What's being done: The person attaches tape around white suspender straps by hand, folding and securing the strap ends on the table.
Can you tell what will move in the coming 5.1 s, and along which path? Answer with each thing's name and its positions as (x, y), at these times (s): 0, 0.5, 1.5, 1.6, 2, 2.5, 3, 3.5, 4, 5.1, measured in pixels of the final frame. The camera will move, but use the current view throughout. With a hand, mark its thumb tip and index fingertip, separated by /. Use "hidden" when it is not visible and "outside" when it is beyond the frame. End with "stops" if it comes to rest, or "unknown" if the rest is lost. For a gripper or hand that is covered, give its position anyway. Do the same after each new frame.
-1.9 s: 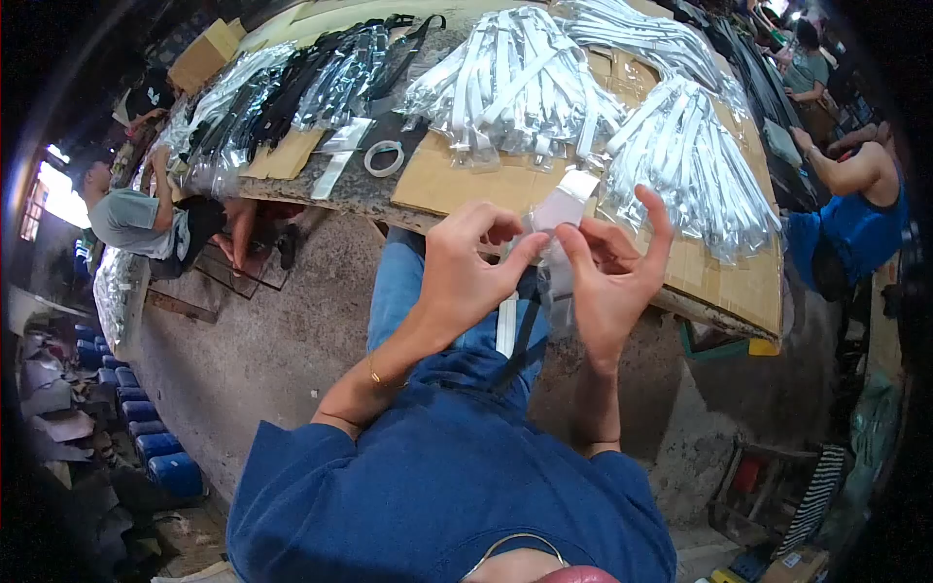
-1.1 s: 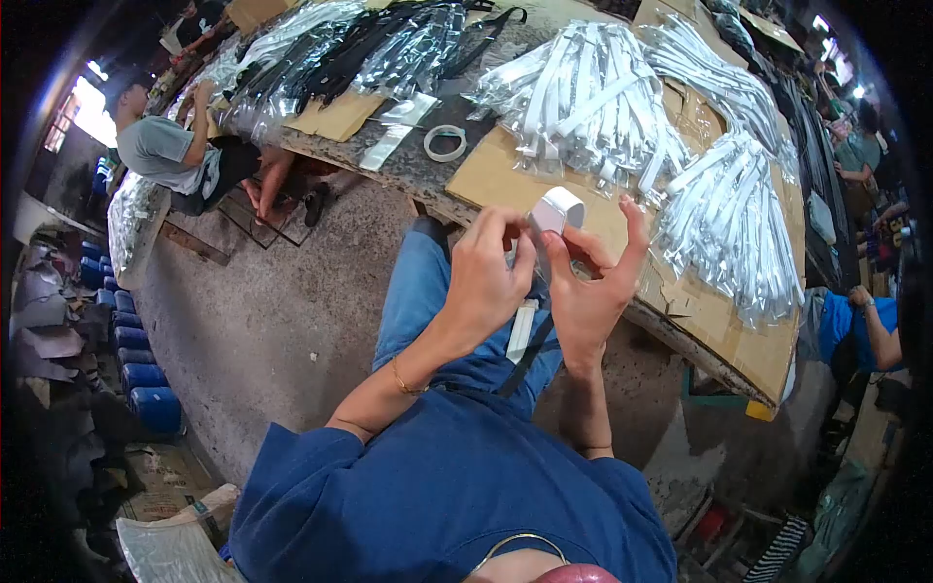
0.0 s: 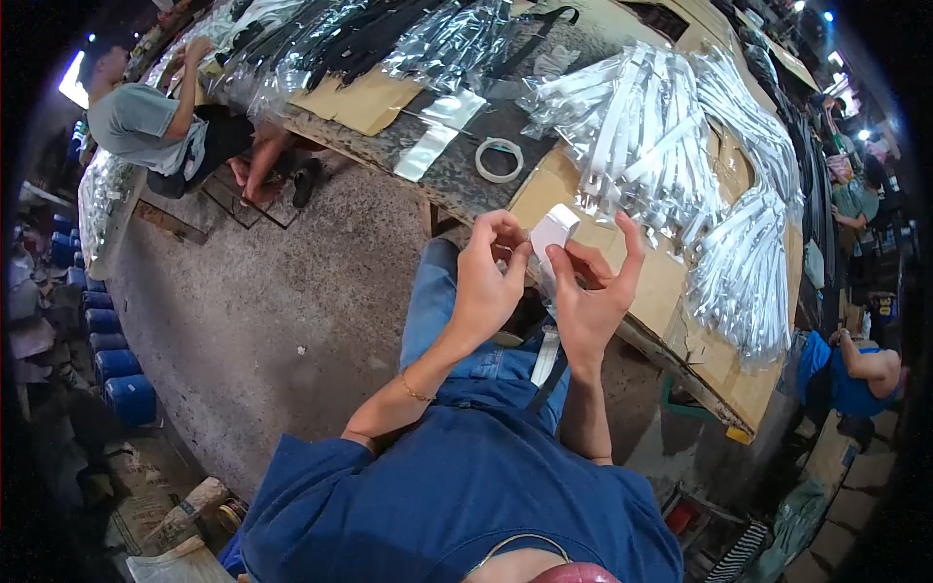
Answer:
white Y-shaped suspender strap: (548, 236) (518, 219) (523, 232) (527, 233) (529, 236) (540, 242) (577, 234) (649, 203) (684, 202) (695, 173)
left hand: (525, 241)/(520, 236) (494, 230)/(492, 224) (498, 232)/(500, 222) (502, 232)/(500, 227) (510, 234)/(505, 226) (524, 251)/(518, 238) (554, 211)/(578, 193) (617, 173)/(661, 170) (661, 160)/(712, 173) (704, 136)/(741, 139)
right hand: (555, 249)/(618, 216) (528, 234)/(588, 198) (539, 232)/(582, 183) (540, 235)/(583, 184) (540, 242)/(578, 190) (545, 253)/(573, 193) (606, 227)/(650, 168) (670, 195)/(722, 136) (701, 191)/(817, 128) (716, 160)/(795, 117)

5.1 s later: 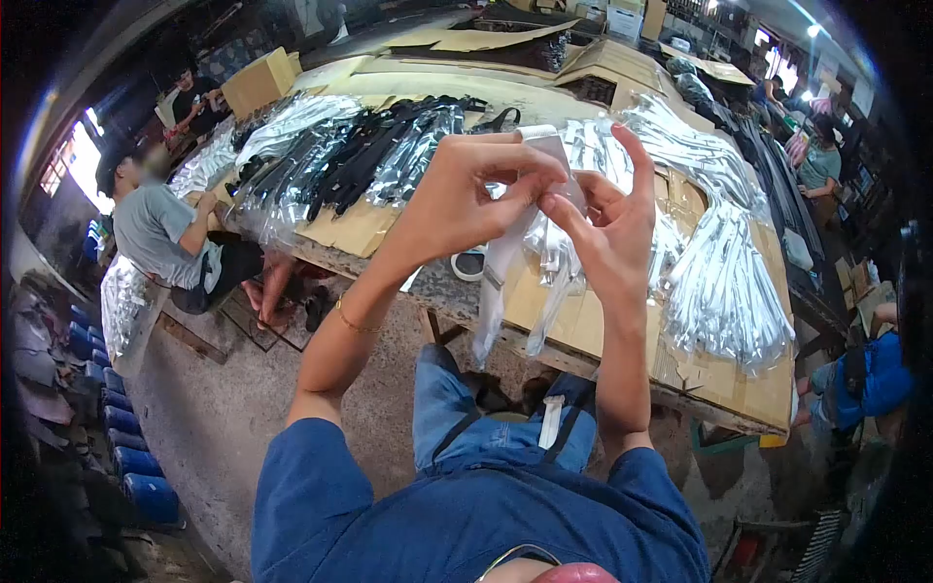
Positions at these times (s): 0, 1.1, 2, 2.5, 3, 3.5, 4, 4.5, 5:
white Y-shaped suspender strap: (536, 211) (572, 209) (528, 223) (532, 229) (541, 251) (542, 244) (537, 256) (547, 254) (548, 267)
left hand: (531, 186)/(556, 174) (553, 233)/(604, 142) (526, 242)/(573, 195) (520, 212)/(557, 182) (536, 218)/(557, 191) (535, 223)/(558, 196) (528, 237)/(543, 209) (532, 239)/(547, 217) (526, 247)/(548, 216)
right hand: (545, 197)/(610, 131) (578, 233)/(647, 106) (543, 239)/(599, 107) (617, 216)/(615, 202) (546, 236)/(559, 219) (554, 234)/(565, 220) (551, 230)/(559, 221) (555, 220)/(561, 211) (583, 201)/(582, 189)

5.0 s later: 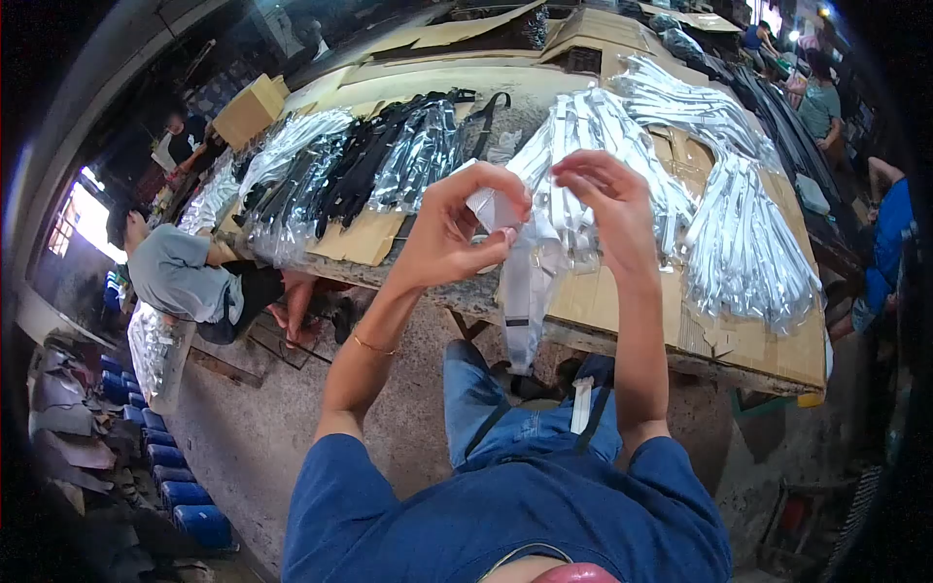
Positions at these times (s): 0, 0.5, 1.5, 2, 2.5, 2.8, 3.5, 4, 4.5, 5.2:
white Y-shaped suspender strap: (532, 255) (525, 252) (546, 223) (548, 224) (554, 228) (552, 209) (563, 203) (542, 250) (499, 261) (481, 279)
left hand: (507, 237)/(523, 202) (523, 240)/(530, 190) (535, 235)/(525, 225) (555, 242)/(550, 224) (565, 255)/(560, 252) (546, 238)/(547, 239) (523, 270)/(513, 264) (534, 274)/(531, 253) (491, 265)/(493, 248) (474, 301)/(468, 279)
right hand: (564, 178)/(561, 166) (527, 282)/(541, 242) (552, 222)/(548, 221) (540, 218)/(543, 211) (541, 179)/(529, 163) (548, 152)/(536, 141) (564, 143)/(556, 123) (515, 209)/(511, 188) (514, 309)/(514, 289) (494, 288)/(496, 272)

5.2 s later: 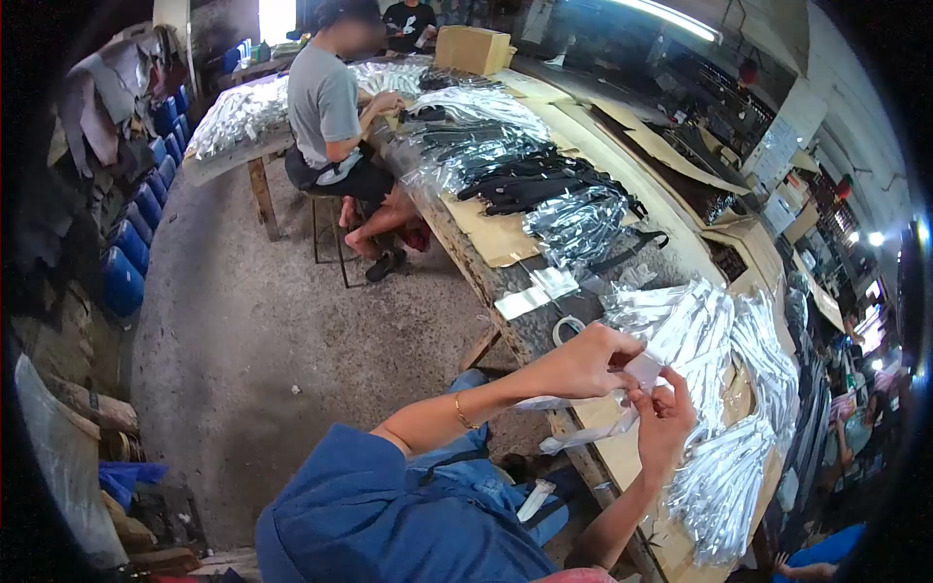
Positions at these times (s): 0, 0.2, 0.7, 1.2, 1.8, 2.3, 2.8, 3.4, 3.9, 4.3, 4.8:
white Y-shaped suspender strap: (639, 376) (640, 377) (651, 300) (674, 242) (703, 275) (734, 355) (810, 336) (667, 416) (662, 406) (648, 409) (647, 408)
left hand: (629, 387)/(635, 370) (639, 376)/(645, 360) (668, 280)/(675, 265) (666, 146)/(665, 125) (737, 209)/(738, 187) (787, 315)/(798, 308) (820, 313)/(830, 316) (653, 415)/(647, 412) (642, 407)/(640, 405) (601, 353)/(599, 352) (561, 268)/(548, 251)
right hand: (635, 387)/(644, 379) (631, 396)/(629, 395) (615, 421)/(611, 418) (614, 451)/(607, 446) (612, 473)/(605, 465) (772, 379)/(752, 362) (842, 349)/(854, 331) (633, 436)/(631, 431) (623, 430)/(626, 422) (606, 426)/(608, 423) (605, 426)/(608, 423)

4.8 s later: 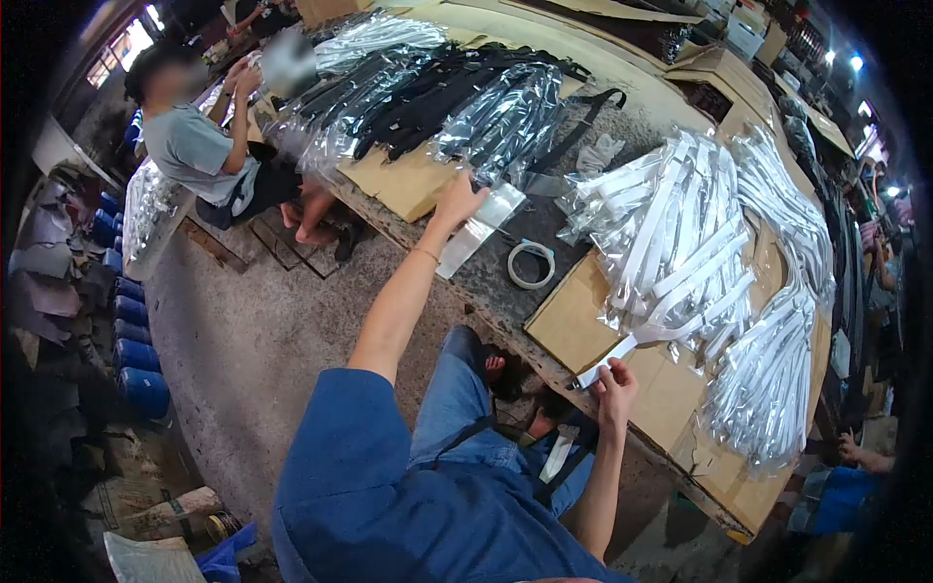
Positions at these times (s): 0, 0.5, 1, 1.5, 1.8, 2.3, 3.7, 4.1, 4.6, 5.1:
white Y-shaped suspender strap: (652, 331) (651, 332) (653, 332) (653, 334) (656, 334) (655, 333) (658, 357) stops
small clear plastic sleeve: hidden (452, 250) (447, 254) (443, 247) (452, 222) (458, 207) (553, 433) (558, 429) (565, 428) (569, 431)
left hand: (488, 189)/(468, 175) (449, 232)/(445, 225) (433, 253)/(424, 246) (435, 223)/(433, 235) (437, 194)/(448, 201) (441, 193)/(445, 195) (562, 418)/(561, 422) (570, 422)/(565, 419) (572, 426)/(574, 413) (577, 423)/(580, 403)
right hand: (603, 367)/(608, 361) (606, 366)/(609, 360) (603, 367)/(609, 359) (604, 368)/(608, 360) (605, 368)/(609, 361) (591, 375)/(620, 358) (590, 412)/(591, 399) (591, 412)/(593, 400) (587, 415)/(589, 405) (595, 409)/(584, 410)

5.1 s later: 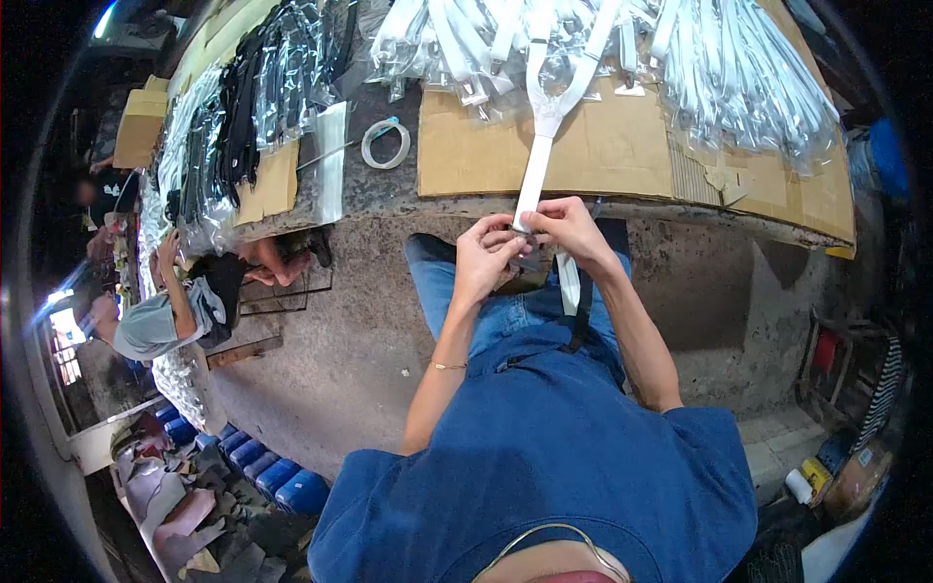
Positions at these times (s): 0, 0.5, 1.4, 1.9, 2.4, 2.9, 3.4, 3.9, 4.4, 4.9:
white Y-shaped suspender strap: (548, 115) (547, 135) (551, 164) (549, 164) (548, 162) (559, 164) (564, 155) (560, 155) (554, 155) (558, 182)
small clear plastic sleeve: (522, 254) (523, 258) (533, 220) (535, 213) (540, 208) (540, 208) (548, 210) (552, 210) (543, 202) (544, 214)
left hand: (522, 240)/(513, 218) (521, 221)/(507, 198) (536, 200)/(521, 180) (538, 185)/(528, 168) (543, 176)/(534, 162) (541, 166)/(541, 164) (548, 163)/(547, 165) (554, 181)/(553, 188) (551, 167)/(548, 160) (550, 190)/(542, 170)
right hand: (526, 212)/(521, 221) (528, 190)/(520, 192) (555, 155)/(537, 160) (551, 159)/(541, 162) (549, 165)/(539, 167) (555, 184)/(551, 186) (567, 171)/(564, 169) (576, 151)/(567, 152) (565, 159)/(557, 155) (628, 85)/(579, 77)

